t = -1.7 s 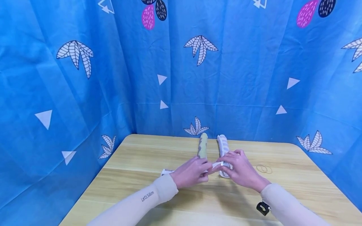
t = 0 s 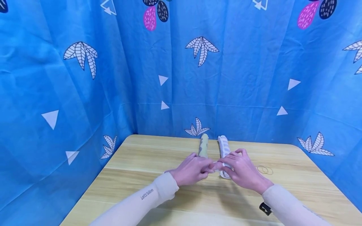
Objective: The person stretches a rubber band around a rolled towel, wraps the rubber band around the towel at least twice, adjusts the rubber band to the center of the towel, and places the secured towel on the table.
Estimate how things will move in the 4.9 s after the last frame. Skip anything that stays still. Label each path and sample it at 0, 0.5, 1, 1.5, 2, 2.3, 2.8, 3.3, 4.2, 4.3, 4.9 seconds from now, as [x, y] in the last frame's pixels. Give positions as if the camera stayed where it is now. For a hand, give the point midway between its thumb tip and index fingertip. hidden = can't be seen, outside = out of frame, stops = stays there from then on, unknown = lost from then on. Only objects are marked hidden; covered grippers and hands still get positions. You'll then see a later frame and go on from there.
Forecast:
left hand: [207, 173] [203, 173] [207, 172] [209, 171] [208, 168] [205, 170] [205, 166] [207, 171] [203, 174] [203, 173] [205, 169]
right hand: [217, 167] [220, 163] [220, 168] [219, 164] [219, 162] [219, 161] [220, 158] [220, 167] [220, 165] stops

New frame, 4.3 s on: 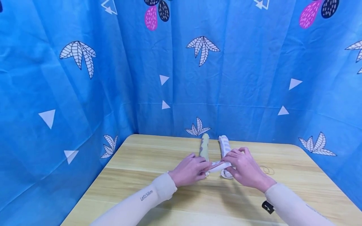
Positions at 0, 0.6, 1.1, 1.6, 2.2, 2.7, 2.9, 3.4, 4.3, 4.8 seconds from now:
right hand: [222, 166] [224, 165] [221, 166] [224, 163] [222, 163] [224, 160] stops

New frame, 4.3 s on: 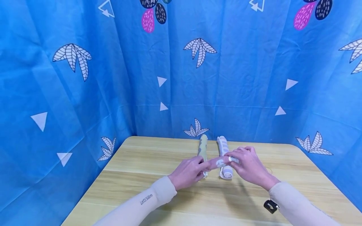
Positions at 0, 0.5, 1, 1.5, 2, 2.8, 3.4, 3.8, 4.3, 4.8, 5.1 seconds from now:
pink rolled towel with white trim: [206, 166] [208, 165] [211, 170] [210, 172] [205, 170] [207, 173] [208, 173] [200, 169] [192, 165] [180, 160] [181, 158]
left hand: [206, 171] [205, 171] [204, 172] [205, 177] [204, 174] [206, 175] [204, 176] [197, 168] [189, 161] [181, 154] [182, 153]

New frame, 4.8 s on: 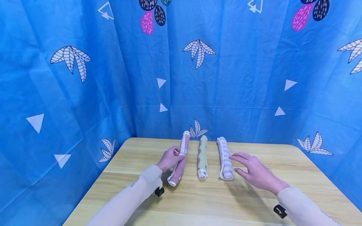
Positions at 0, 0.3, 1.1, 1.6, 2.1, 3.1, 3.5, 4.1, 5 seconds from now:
pink rolled towel with white trim: [180, 159] [181, 158] [186, 154] [186, 154] [182, 151] stops
left hand: [181, 155] [182, 154] [184, 153] [183, 153] [188, 147] [201, 149] [201, 150] [203, 146] [203, 139]
right hand: [230, 164] [231, 166] [234, 169] [236, 170] [235, 173] [238, 181] stops

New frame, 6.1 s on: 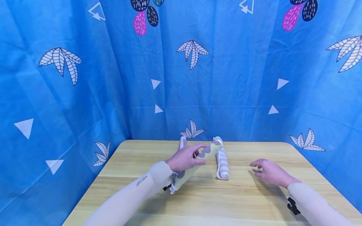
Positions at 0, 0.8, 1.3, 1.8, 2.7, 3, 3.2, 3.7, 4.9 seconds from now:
green patterned rolled towel: [195, 162] [198, 172] [197, 174] [197, 176] [198, 178] stops
left hand: [206, 155] [209, 168] [207, 171] [205, 173] [209, 174] [209, 175] [209, 175] stops
right hand: [251, 171] [258, 172] [259, 171] [258, 168] [259, 169] [258, 168] [258, 165] [259, 165] [253, 164]

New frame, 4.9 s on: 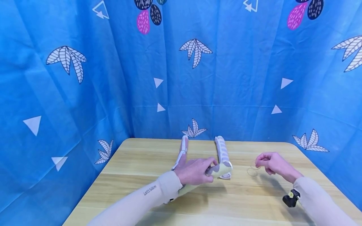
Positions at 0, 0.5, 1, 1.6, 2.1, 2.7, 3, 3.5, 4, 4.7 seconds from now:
thin rubber band: [253, 171] [249, 172] [245, 173] [240, 170] [241, 166] [240, 165] [238, 168] [235, 172] [232, 173] [227, 173]
right hand: [254, 164] [248, 173] [241, 170] [238, 164] [241, 166] [236, 161] [232, 168] [229, 174] [226, 175] [221, 174]

